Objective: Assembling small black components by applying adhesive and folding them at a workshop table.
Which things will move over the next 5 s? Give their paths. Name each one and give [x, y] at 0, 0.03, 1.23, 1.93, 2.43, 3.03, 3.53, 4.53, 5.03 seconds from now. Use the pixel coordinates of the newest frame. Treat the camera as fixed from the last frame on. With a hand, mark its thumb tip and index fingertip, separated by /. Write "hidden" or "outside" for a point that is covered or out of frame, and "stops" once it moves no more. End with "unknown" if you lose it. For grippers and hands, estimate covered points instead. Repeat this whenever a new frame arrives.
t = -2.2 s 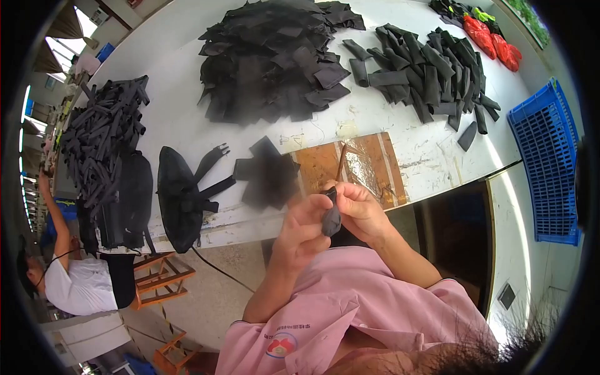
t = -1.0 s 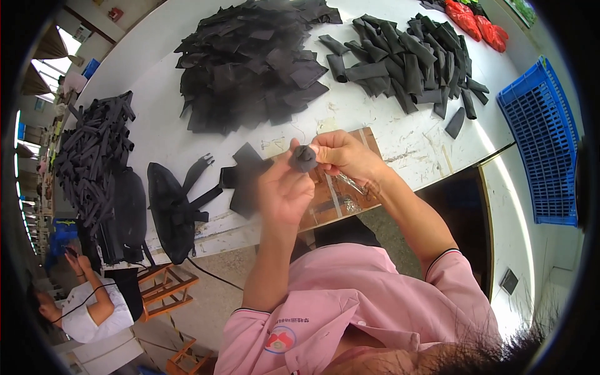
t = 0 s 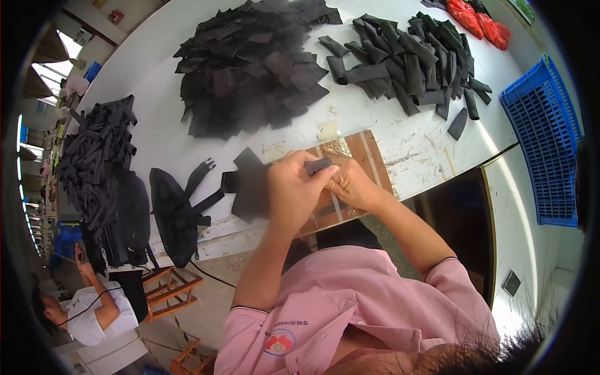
small black fabric sleeve: [318, 166] [319, 163] [404, 48] stops
small black fabric sleeve: [250, 164] [250, 164] [250, 159] [293, 187] [300, 194] [297, 201] [299, 193] [311, 198] [299, 163]
left hand: [329, 172]/[322, 163] [332, 171]/[324, 159] [241, 151]/[229, 151] [265, 195]/[270, 189] [291, 201]/[289, 202] [295, 203]/[290, 203] [286, 205]/[283, 197] [279, 174]/[298, 143] [284, 162]/[296, 140]
right hand: [319, 178]/[323, 174] [319, 176]/[323, 173] [375, 64]/[342, 87] [283, 195]/[285, 190] [306, 200]/[308, 196] [303, 206]/[305, 201] [304, 199]/[304, 203] [311, 149]/[318, 165] [307, 145]/[317, 164]

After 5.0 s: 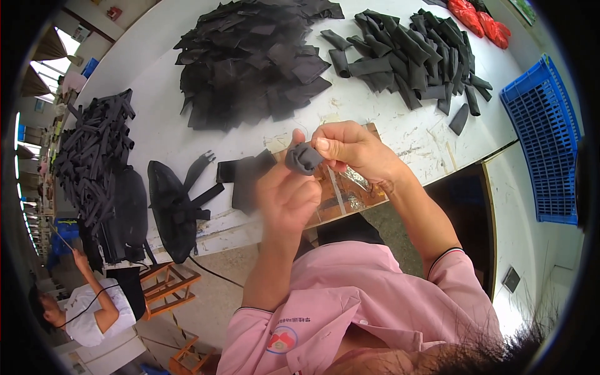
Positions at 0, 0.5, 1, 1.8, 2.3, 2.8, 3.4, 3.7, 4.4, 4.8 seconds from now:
small black fabric sleeve: [304, 158] [321, 166] [302, 162] [323, 165] [328, 169] [310, 171] [362, 90] [381, 60] stops
small black fabric sleeve: hidden hidden hidden hidden hidden hidden [242, 172] [243, 174] [302, 196] [306, 200]
left hand: [287, 157]/[300, 135] [320, 171]/[310, 152] [288, 161]/[290, 153] [335, 168]/[334, 161] [318, 159]/[321, 148] [271, 166]/[283, 158] [236, 168]/[226, 166] [237, 171]/[233, 169] [284, 193]/[288, 195] [294, 198]/[295, 197]
right hand: [312, 140]/[322, 160] [316, 150]/[321, 166] [323, 172]/[327, 157] [321, 179]/[326, 176] [320, 178]/[328, 174] [319, 180]/[336, 176] [374, 77]/[354, 94] [310, 212]/[316, 210] [317, 208]/[314, 195] [317, 215]/[317, 196]

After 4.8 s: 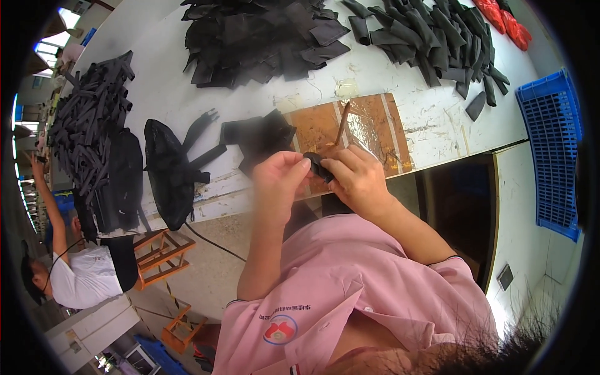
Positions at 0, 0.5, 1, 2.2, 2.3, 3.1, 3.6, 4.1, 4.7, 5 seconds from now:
small black fabric sleeve: [318, 166] [313, 148] [296, 142] [326, 156] [333, 164] [345, 130] [330, 120] [349, 121] [337, 128] [345, 129]
left hand: [305, 163]/[306, 162] [300, 161]/[300, 161] [297, 162]/[287, 149] [315, 160]/[307, 151] [319, 165]/[310, 150] [333, 132]/[339, 114] [317, 122]/[317, 111] [356, 133]/[351, 128] [355, 139]/[353, 124] [358, 130]/[353, 115]
right hand: [329, 183]/[330, 162] [311, 170]/[316, 161] [319, 159]/[322, 153] [335, 158]/[340, 161] [338, 154]/[340, 160] [337, 109]/[342, 128] [344, 123]/[347, 116] [340, 143]/[347, 141] [333, 144]/[340, 139] [334, 143]/[343, 135]

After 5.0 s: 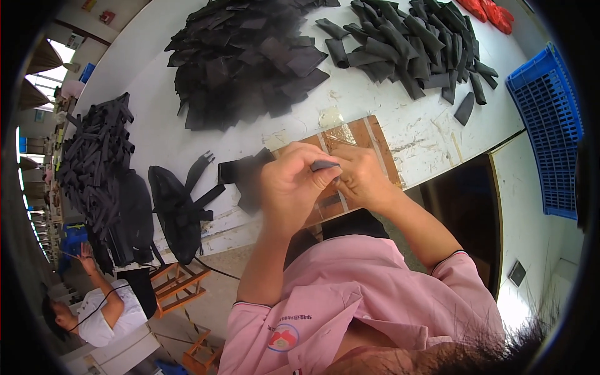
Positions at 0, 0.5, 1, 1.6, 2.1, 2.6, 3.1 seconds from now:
small black fabric sleeve: [324, 166] [312, 167] [305, 166] [314, 162] [347, 156] [389, 62] [317, 145]
left hand: [334, 168]/[328, 154] [287, 168]/[295, 153] [267, 170]/[277, 158] [303, 168]/[303, 147] [334, 170]/[333, 153] [229, 163]/[218, 152] [289, 161]/[289, 142]
right hand: [317, 179]/[327, 169] [316, 181]/[326, 167] [313, 181]/[330, 171] [316, 182]/[333, 171] [323, 175]/[324, 168] [355, 90]/[365, 110] [328, 176]/[349, 153]

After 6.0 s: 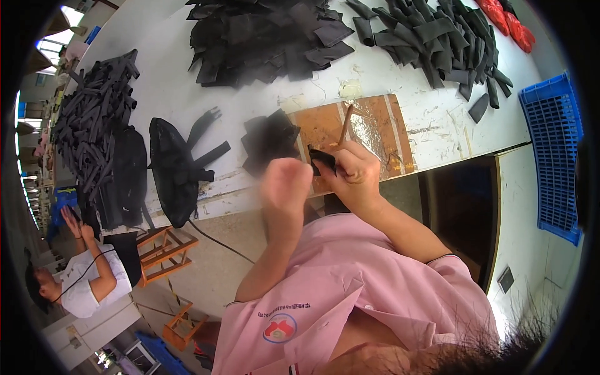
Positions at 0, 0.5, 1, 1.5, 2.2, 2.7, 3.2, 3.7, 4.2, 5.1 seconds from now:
small black fabric sleeve: [322, 159] [316, 165] [307, 145] [311, 166] [316, 157] [341, 167] [356, 162] [341, 127] [339, 129] [327, 122]
left hand: [297, 164]/[295, 165] [307, 166]/[306, 165] [309, 172]/[305, 164] [301, 168]/[296, 158] [310, 168]/[306, 157] [334, 182]/[330, 152] [334, 134]/[347, 113] [327, 126]/[320, 101] [331, 131]/[331, 124] [303, 115]/[313, 105]
right hand: [324, 167]/[334, 165] [328, 184]/[332, 170] [328, 168]/[327, 160] [323, 165]/[325, 174] [330, 173]/[336, 168] [352, 149]/[349, 156] [358, 101]/[357, 123] [347, 113]/[349, 130] [340, 145]/[350, 132] [335, 141]/[351, 134]

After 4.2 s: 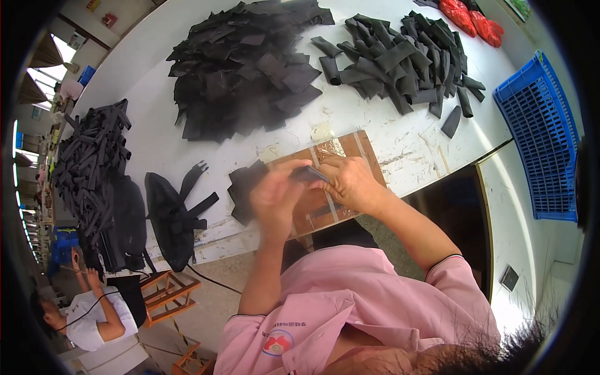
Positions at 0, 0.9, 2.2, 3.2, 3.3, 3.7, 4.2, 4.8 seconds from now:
small black fabric sleeve: [308, 174] [295, 171] hidden hidden hidden hidden hidden hidden
small black fabric sleeve: hidden hidden [247, 177] [296, 206] [294, 211] [287, 201] [295, 187] [302, 207]
left hand: [299, 179]/[298, 172] [269, 172]/[276, 162] [232, 174]/[230, 174] [286, 212]/[286, 213] [285, 214]/[286, 213] [286, 213]/[282, 212] [278, 205]/[272, 196] [298, 211]/[292, 199]
right hand: [312, 188]/[321, 175] [306, 186]/[322, 176] [277, 211]/[288, 194] [310, 211]/[308, 200] [304, 219]/[304, 204] [295, 214]/[295, 207] [294, 200]/[295, 204] [309, 203]/[308, 206]

